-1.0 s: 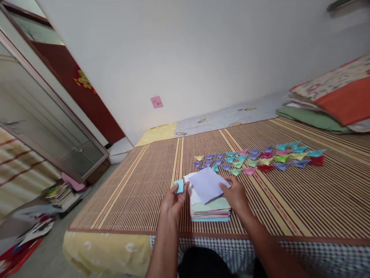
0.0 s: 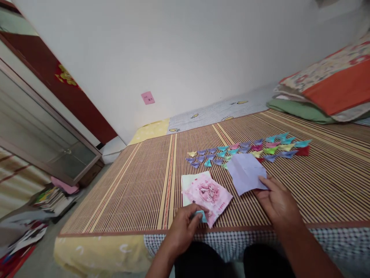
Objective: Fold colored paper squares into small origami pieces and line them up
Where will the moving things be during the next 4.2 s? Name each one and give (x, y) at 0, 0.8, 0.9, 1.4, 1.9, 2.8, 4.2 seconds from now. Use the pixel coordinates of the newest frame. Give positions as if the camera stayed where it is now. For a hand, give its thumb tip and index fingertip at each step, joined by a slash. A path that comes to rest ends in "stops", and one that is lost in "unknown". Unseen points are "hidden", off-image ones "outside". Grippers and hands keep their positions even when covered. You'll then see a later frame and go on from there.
light blue folded paper: (201, 215) (179, 186) (181, 186) (177, 187) (176, 188) (200, 167) (202, 167)
lavender paper square: (247, 173) (233, 163) (228, 160) (198, 187) (200, 192) (209, 194) (209, 194)
white paper square with pink floral side: (209, 196) (196, 176) (197, 180) (204, 210) (204, 210) hidden hidden
left hand: (204, 211)/(210, 214) (179, 182)/(180, 178) (180, 182)/(182, 177) (172, 175)/(176, 175) (170, 177)/(174, 178) (200, 161)/(198, 165) (201, 158)/(200, 164)
right hand: (255, 176)/(258, 175) (247, 165)/(244, 162) (241, 164)/(238, 161) (212, 183)/(213, 179) (215, 191)/(214, 188) (218, 173)/(216, 175) (208, 160)/(205, 163)

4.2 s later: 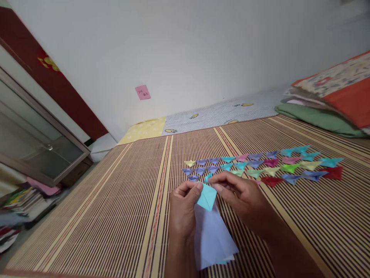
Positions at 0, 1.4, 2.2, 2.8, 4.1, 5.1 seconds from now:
light blue folded paper: (206, 197) (210, 193) (211, 190) (208, 193) (211, 189) (211, 191)
left hand: (204, 183)/(202, 189) (207, 185)/(209, 186) (207, 184)/(209, 188) (204, 182)/(206, 189) (203, 184)/(205, 182) (205, 183)/(203, 182)
right hand: (214, 187)/(210, 190) (210, 188)/(213, 195) (211, 187)/(212, 185) (212, 185)/(211, 197) (215, 180)/(213, 190) (215, 183)/(218, 191)

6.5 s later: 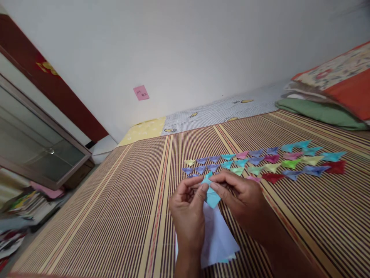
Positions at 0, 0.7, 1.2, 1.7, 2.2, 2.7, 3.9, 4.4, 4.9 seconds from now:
light blue folded paper: (211, 193) (210, 191) (214, 191) (217, 187) (216, 187) (215, 186) (208, 187) (203, 185) (201, 186)
left hand: (208, 183)/(203, 181) (204, 181)/(203, 185) (206, 184)/(208, 186) (214, 186)/(214, 194) (213, 185)/(215, 194) (220, 189)/(214, 185) (210, 186)/(212, 183) (198, 182)/(201, 173) (200, 180)/(200, 179)
right hand: (212, 182)/(208, 188) (211, 188)/(213, 195) (209, 189)/(210, 192) (214, 182)/(218, 190) (214, 182)/(216, 189) (217, 176)/(217, 178) (215, 186)/(211, 187) (211, 189)/(207, 196) (211, 189)/(204, 198)

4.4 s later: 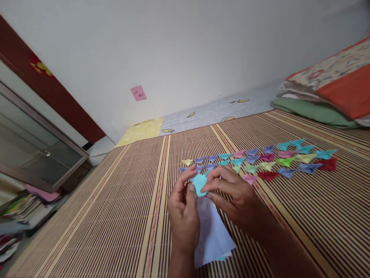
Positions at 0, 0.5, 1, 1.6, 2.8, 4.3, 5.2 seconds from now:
light blue folded paper: (199, 185) (197, 186) (206, 193) (210, 196) (203, 189) (204, 187) (210, 185)
left hand: (195, 182)/(197, 173) (196, 180)/(196, 179) (200, 180)/(203, 181) (207, 183)/(208, 183) (198, 182)/(203, 191) (203, 183)/(204, 186) (214, 185)/(215, 195)
right hand: (207, 189)/(203, 195) (207, 189)/(201, 197) (210, 182)/(206, 185) (210, 181)/(211, 188) (205, 188)/(207, 197) (208, 187)/(213, 191) (212, 176)/(215, 187)

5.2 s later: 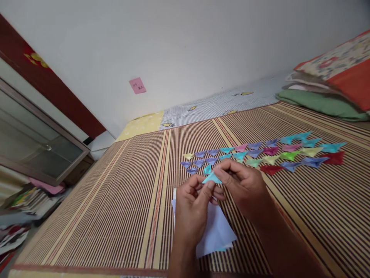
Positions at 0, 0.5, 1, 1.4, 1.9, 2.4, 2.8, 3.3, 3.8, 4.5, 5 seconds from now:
light blue folded paper: (212, 178) (208, 180) (202, 174) (204, 173) (203, 172) (200, 175) (203, 177) (207, 179) (204, 178) (201, 185) (200, 185)
left hand: (216, 179)/(217, 189) (215, 179)/(215, 187) (204, 176)/(207, 184) (199, 174)/(206, 184) (200, 176)/(199, 162) (201, 178)/(206, 165) (198, 182)/(204, 162) (205, 176)/(200, 162) (202, 174)/(201, 171) (198, 175)/(201, 179) (197, 173)/(204, 182)
right hand: (214, 169)/(217, 180) (211, 170)/(214, 180) (209, 180)/(214, 193) (213, 176)/(221, 191) (209, 173)/(213, 189) (206, 175)/(213, 184) (209, 180)/(204, 177) (217, 171)/(207, 175) (209, 173)/(207, 173) (207, 186)/(199, 184) (205, 180)/(203, 187)

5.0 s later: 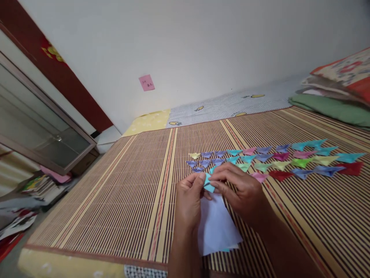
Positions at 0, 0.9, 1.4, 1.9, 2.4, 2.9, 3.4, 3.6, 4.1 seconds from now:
light blue folded paper: (209, 183) (215, 175) (213, 176) (213, 176) (213, 177) (212, 175) (211, 174) (212, 175) (213, 177)
left hand: (206, 172)/(212, 181) (212, 175)/(214, 173) (212, 174)/(210, 173) (212, 175)/(209, 175) (213, 175)/(210, 174) (212, 175)/(211, 175) (210, 173)/(209, 174) (211, 173)/(209, 173) (213, 174)/(210, 177)
right hand: (214, 179)/(212, 185) (221, 171)/(220, 175) (218, 173)/(218, 178) (216, 174)/(219, 180) (218, 175)/(221, 176) (218, 176)/(218, 181) (217, 173)/(219, 178) (217, 173)/(217, 176) (218, 177)/(217, 179)

